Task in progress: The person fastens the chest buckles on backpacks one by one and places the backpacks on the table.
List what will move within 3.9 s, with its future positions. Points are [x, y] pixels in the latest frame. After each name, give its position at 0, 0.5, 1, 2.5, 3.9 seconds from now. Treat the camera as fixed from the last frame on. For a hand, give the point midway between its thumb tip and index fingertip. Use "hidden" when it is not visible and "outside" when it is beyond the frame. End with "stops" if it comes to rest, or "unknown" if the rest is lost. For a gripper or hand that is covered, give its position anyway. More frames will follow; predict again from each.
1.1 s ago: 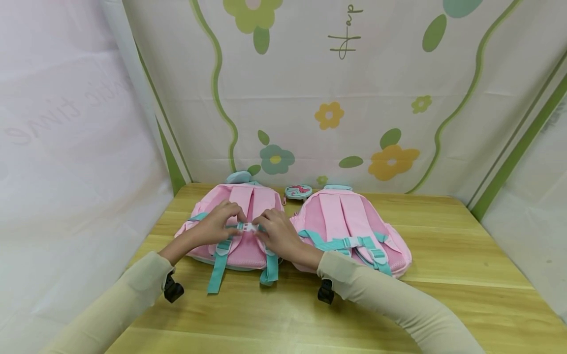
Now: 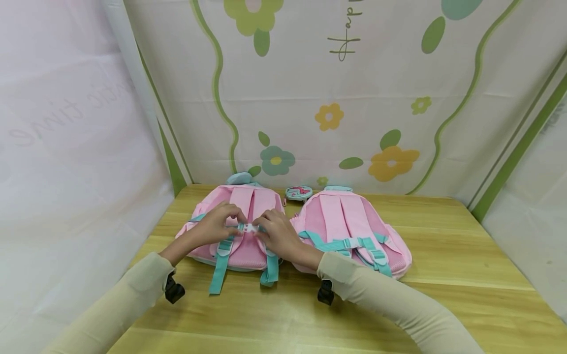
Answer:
right hand: [253, 231] [253, 231] [253, 231] [249, 234] [245, 242]

